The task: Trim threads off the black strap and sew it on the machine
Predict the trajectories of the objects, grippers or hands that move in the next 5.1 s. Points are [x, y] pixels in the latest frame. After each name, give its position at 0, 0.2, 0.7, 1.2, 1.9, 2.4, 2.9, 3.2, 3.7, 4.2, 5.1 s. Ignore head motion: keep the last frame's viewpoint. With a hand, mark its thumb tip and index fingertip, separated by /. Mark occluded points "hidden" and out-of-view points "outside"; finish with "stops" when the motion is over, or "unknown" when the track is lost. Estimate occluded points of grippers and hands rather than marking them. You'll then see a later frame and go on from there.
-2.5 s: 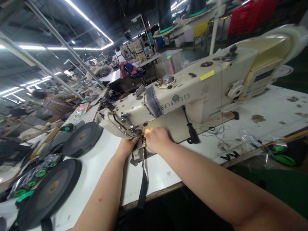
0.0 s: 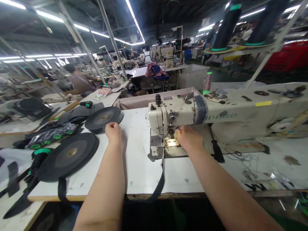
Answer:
black strap: [163, 173] [163, 173] [163, 169] [166, 165] [171, 165] [171, 165] [168, 166] [169, 166] [168, 166] [165, 167] [159, 171]
left hand: [117, 124]/[117, 123] [129, 125]/[128, 120] [156, 140]/[155, 140] [153, 133]/[154, 130] [159, 136]/[158, 135] [151, 131]/[153, 130] [146, 128]/[145, 128] [147, 128]/[148, 124] [154, 133]/[155, 134] [148, 130]/[148, 129] [131, 174]/[134, 164]

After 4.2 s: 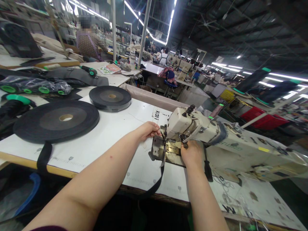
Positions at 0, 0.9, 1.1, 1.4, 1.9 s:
left hand: [158, 130]/[159, 129] [140, 167]/[145, 158] [90, 230]/[95, 219] outside outside

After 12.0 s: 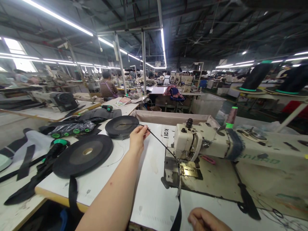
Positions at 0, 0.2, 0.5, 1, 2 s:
black strap: [179, 183] [180, 183] [180, 187] [180, 187] [179, 193]
left hand: [148, 125]/[146, 128] [149, 125]/[147, 126] [149, 126]/[146, 129] [148, 126]/[145, 130] [152, 130]/[152, 133]

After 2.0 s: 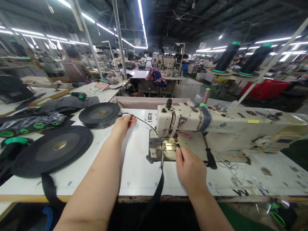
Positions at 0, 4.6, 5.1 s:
small metal thread snips: hidden [224, 154] [255, 156]
right hand: [178, 148]/[179, 155] [229, 159]/[227, 157] unknown

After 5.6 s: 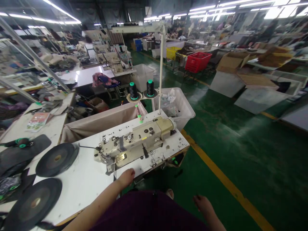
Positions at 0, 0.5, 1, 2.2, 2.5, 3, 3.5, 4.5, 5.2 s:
small metal thread snips: [154, 152] [162, 151] [144, 134] [94, 161] [102, 163] [104, 169] hidden hidden [130, 139]
left hand: [143, 166]/[142, 165] [149, 152]/[152, 153] [130, 165]/[135, 167] [90, 164]/[92, 165] [99, 160]/[104, 162] [104, 166]/[105, 168] [107, 167]/[105, 168] [104, 171]/[103, 173] [102, 200]/[103, 201]
right hand: [194, 193]/[193, 201] [157, 151]/[157, 151] [140, 135]/[141, 137] [126, 134]/[128, 136] [126, 134]/[128, 135] [130, 135]/[132, 136] [126, 134]/[128, 134] [126, 135]/[127, 136] [130, 139]/[130, 136]

